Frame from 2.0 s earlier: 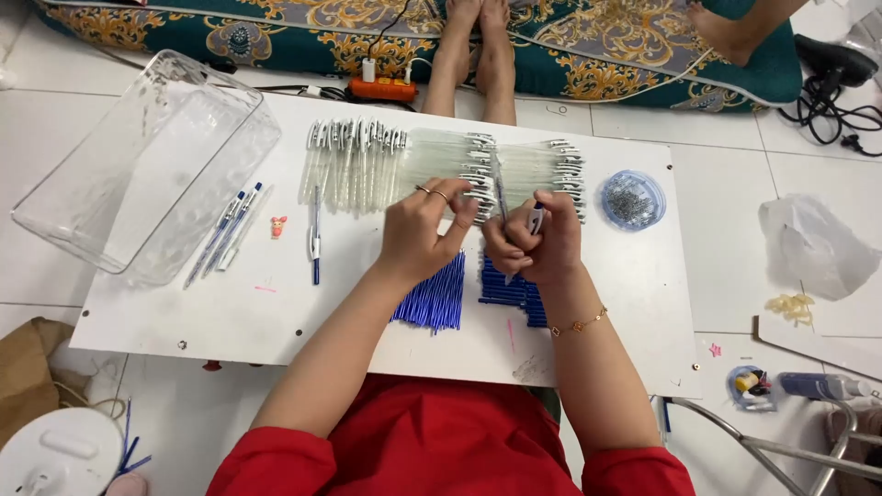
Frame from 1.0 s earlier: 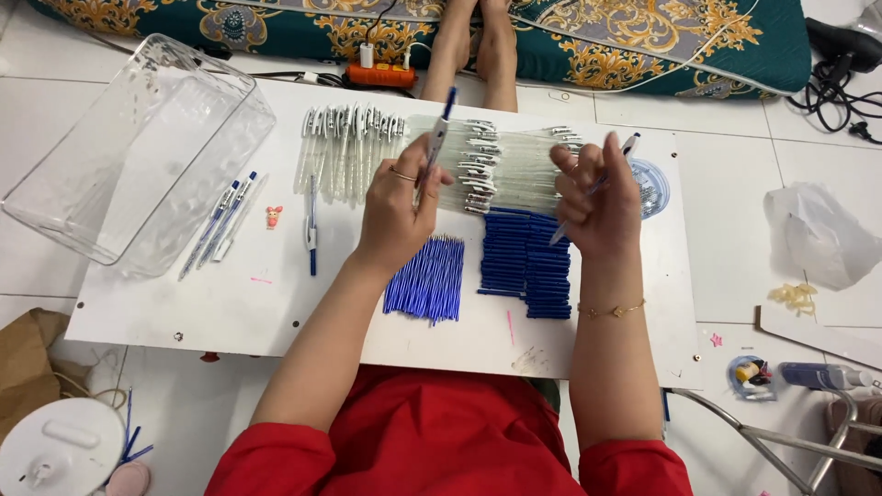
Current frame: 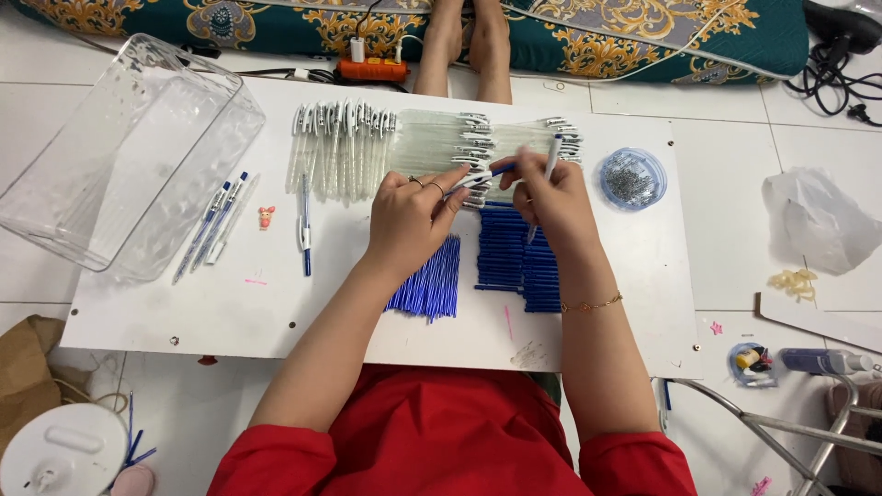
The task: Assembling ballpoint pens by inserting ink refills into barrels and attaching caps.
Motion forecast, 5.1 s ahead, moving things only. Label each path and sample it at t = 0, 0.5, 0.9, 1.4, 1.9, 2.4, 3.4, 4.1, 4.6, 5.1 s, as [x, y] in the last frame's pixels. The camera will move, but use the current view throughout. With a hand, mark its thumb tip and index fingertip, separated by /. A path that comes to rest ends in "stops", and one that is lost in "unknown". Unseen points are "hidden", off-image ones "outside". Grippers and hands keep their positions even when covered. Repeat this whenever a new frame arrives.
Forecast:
clear pen with white clip and blue button: [544, 185] [539, 178] [523, 193] [521, 196] [514, 212] [510, 219] [579, 176] [574, 201] [525, 221] [521, 219]
clear pen barrel with white clip: [462, 186] [440, 176] [440, 182] [440, 183] [446, 180] [443, 179] [461, 208] [451, 230] [439, 246] [437, 241]
short dark blue pen plunger: [502, 169] [455, 140] [461, 149] [462, 144] [465, 140] [461, 136] [552, 167] hidden hidden hidden
left hand: [464, 192]/[466, 175] [443, 182]/[448, 187] [443, 187]/[450, 178] [443, 188]/[445, 163] [445, 190]/[448, 154] [441, 188]/[446, 146] [471, 213]/[477, 191] [460, 217]/[469, 192] [448, 236]/[441, 192] [445, 226]/[444, 188]
right hand: [527, 145]/[502, 164] [572, 136]/[501, 163] [488, 170]/[483, 172] [486, 172]/[479, 171] [485, 181]/[476, 185] [479, 186]/[475, 198] [560, 143]/[572, 177] [544, 184]/[559, 221] [489, 194]/[496, 236] [491, 199]/[489, 216]

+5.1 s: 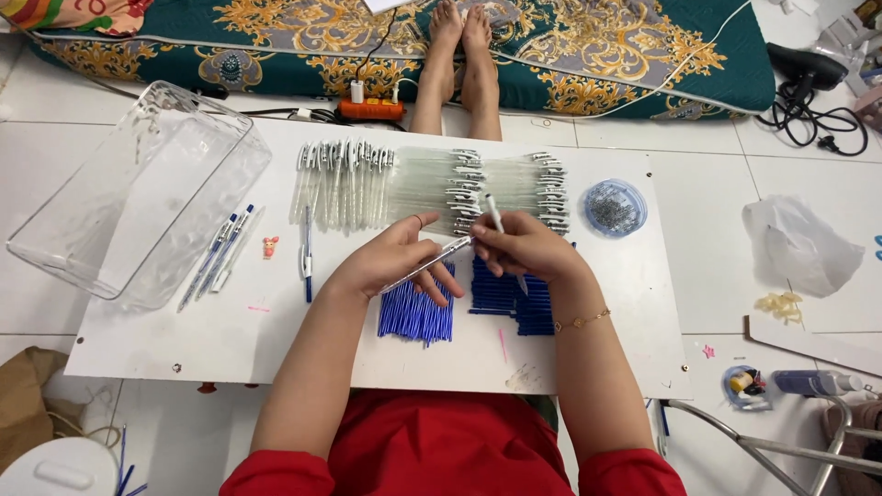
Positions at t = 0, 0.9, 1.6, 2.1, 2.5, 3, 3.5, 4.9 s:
clear pen with white clip and blue button: [506, 242] [551, 213] [541, 209] [501, 332] [514, 304] [511, 242] [638, 208] [558, 230]
clear pen barrel with white clip: [427, 265] [432, 232] [388, 198] [401, 195] [432, 226] [447, 238] [421, 212] [236, 238]
thin blue ink refill: hidden [497, 218] [495, 239] [461, 287] [451, 297] stops
left hand: [434, 249]/[433, 215] [454, 232]/[455, 228] [408, 200]/[414, 210] [419, 198]/[425, 206] [451, 231]/[451, 238] [461, 249]/[457, 260] [442, 219]/[442, 227] [251, 250]/[231, 240]
right hand: [477, 224]/[476, 240] [529, 186]/[519, 196] [512, 190]/[515, 203] [473, 315]/[458, 315] [493, 288]/[479, 280] [477, 247]/[474, 240] [622, 211]/[628, 199] [533, 234]/[537, 219]

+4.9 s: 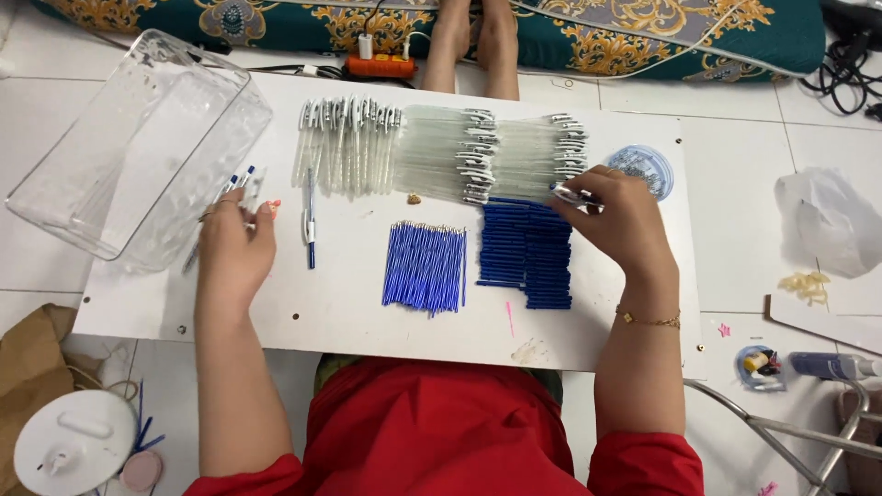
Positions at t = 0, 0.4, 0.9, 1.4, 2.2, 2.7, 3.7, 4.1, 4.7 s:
clear pen with white clip and blue button: [584, 200] [587, 196] [577, 201] [512, 168] [529, 196] [557, 171] [524, 191] [524, 190] [575, 182]
clear pen barrel with white clip: [249, 200] [293, 218] [263, 217] [436, 129] [401, 144] [400, 147] [417, 169] [421, 173] [410, 167]
clear pen barrel with white clip: [310, 211] [310, 211] [269, 180] [426, 88] [413, 142] [413, 146] [414, 153] [433, 153] [419, 138]
short dark blue pen plunger: [311, 255] [312, 253] [313, 251] [480, 155] [481, 164] [494, 163] [481, 152] [480, 180] [480, 184]
left hand: [265, 212]/[245, 202] [335, 241]/[302, 244] [293, 220]/[291, 229] [477, 141]/[465, 144] [460, 152]/[455, 171] [450, 147]/[455, 169] [453, 149]/[456, 172] [457, 154]/[455, 178] [462, 152]/[460, 182]
right hand: [557, 204]/[563, 188] [561, 197]/[568, 183] [546, 203]/[552, 191] [482, 164]/[482, 170] [508, 173]/[489, 167] [538, 141]/[525, 119] [507, 172]/[499, 170] [506, 169]/[492, 177] [576, 161]/[541, 176]

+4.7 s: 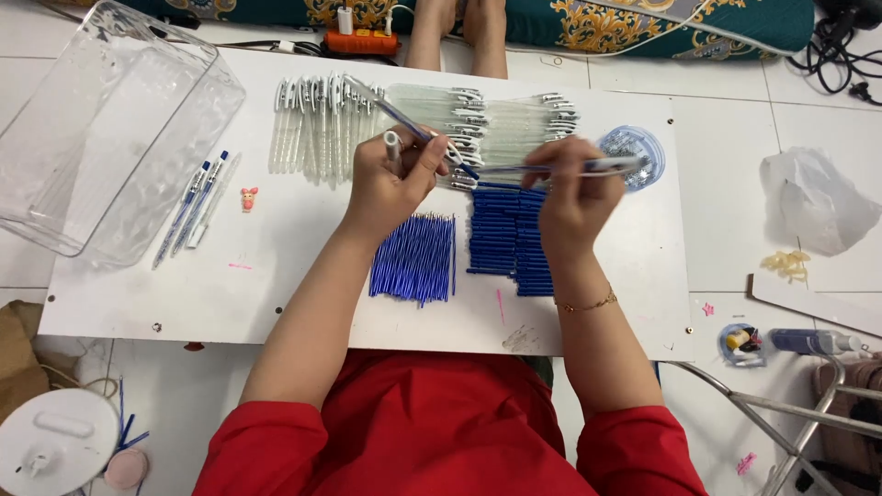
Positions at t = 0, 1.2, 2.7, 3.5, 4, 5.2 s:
clear pen with white clip and blue button: [568, 168] [605, 165] [586, 186] [592, 189] [566, 233] [584, 265]
clear pen barrel with white clip: [393, 152] [403, 169] [390, 139] [411, 146] [326, 114] [342, 106]
clear pen barrel with white clip: [402, 120] [416, 130] [406, 121] [425, 125] [334, 88] [348, 82]
thin blue ink refill: hidden hidden [509, 179] [513, 180] [507, 210] [473, 256]
left hand: [449, 136]/[447, 167] [455, 146]/[455, 170] [436, 130]/[444, 140] [447, 148]/[445, 168] [366, 99]/[366, 123] [379, 100]/[380, 119]
right hand: [570, 146]/[532, 162] [603, 136]/[571, 181] [554, 201]/[551, 189] [567, 207]/[564, 195] [548, 240]/[553, 228] [549, 263]/[553, 243]

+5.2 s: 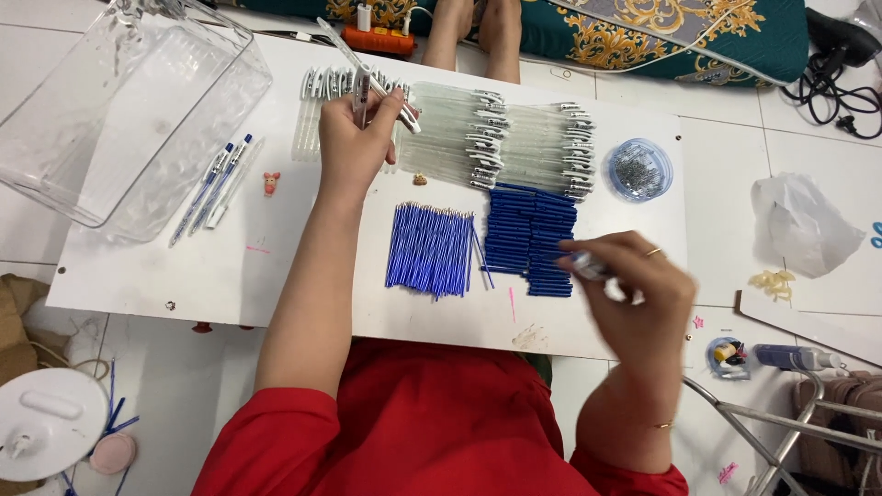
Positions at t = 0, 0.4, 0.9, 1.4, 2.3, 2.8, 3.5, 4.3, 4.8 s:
clear pen with white clip and blue button: [595, 269] [715, 141] [557, 184] [551, 169] [663, 159] [658, 150] [648, 150] [638, 152] [640, 150]
clear pen barrel with white clip: [361, 99] [376, 105] [395, 110] [439, 134] [380, 112] [348, 88] [415, 120] [437, 148] [376, 93]
clear pen barrel with white clip: [369, 76] [392, 84] [405, 90] [472, 123] [428, 93] [380, 57] [450, 139] [429, 199] [429, 199]
left hand: [398, 95]/[398, 115] [414, 105]/[407, 128] [430, 115]/[426, 143] [486, 153]/[466, 179] [429, 117]/[422, 114] [385, 95]/[375, 92] [455, 138]/[442, 141] [444, 162]/[425, 127] [414, 105]/[383, 80]
right hand: [560, 265]/[566, 246] [687, 141]/[690, 142] [543, 193]/[543, 174] [517, 176]/[518, 154] [647, 158]/[666, 152] [647, 146]/[658, 139] [637, 150]/[643, 143] [629, 159]/[635, 147] [634, 151]/[637, 144]

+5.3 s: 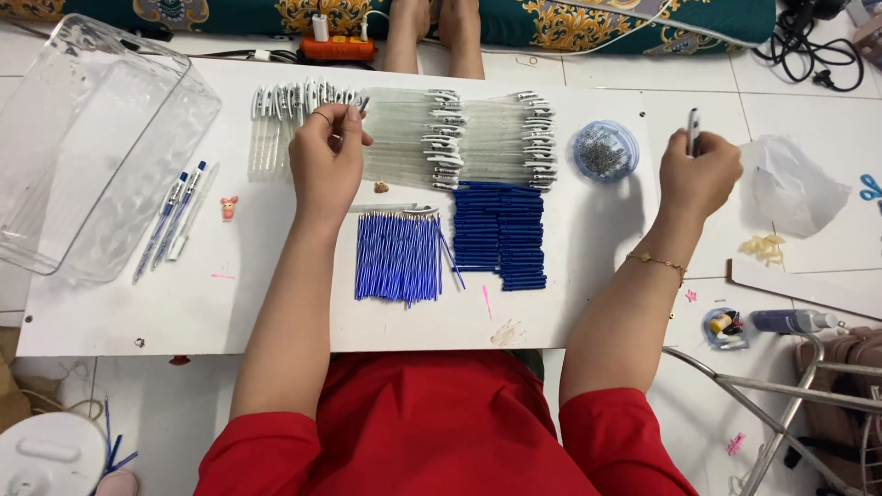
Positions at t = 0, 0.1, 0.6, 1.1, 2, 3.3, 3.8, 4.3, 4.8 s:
clear pen with white clip and blue button: [692, 138] [683, 141] [574, 151] [547, 150] [578, 148] [564, 144] [548, 149] [494, 162] [480, 175]
clear pen barrel with white clip: [354, 113] [359, 113] [398, 133] [394, 147] [402, 200] [402, 200] hidden hidden hidden
clear pen with blue refill and button: [178, 214] [178, 214] [178, 214] [178, 214] hidden [204, 187] [398, 132] [400, 149] [385, 150]
clear pen with blue refill and button: [160, 226] [160, 226] [160, 226] [160, 226] [160, 226] [173, 181] [167, 193] stops
left hand: [356, 114]/[362, 115] [360, 116]/[368, 116] [399, 143]/[409, 129] [385, 161]/[397, 146] [262, 176]/[266, 172] [200, 189]/[192, 185] [409, 133]/[414, 130] [393, 138]/[416, 146] [381, 139]/[399, 162]
right hand: [686, 137]/[678, 149] [675, 141]/[672, 151] [527, 140]/[565, 159] [541, 120]/[556, 156] [575, 117]/[582, 156] [552, 116]/[564, 145] [591, 113]/[511, 129] [482, 151]/[469, 145] [466, 165]/[454, 159]

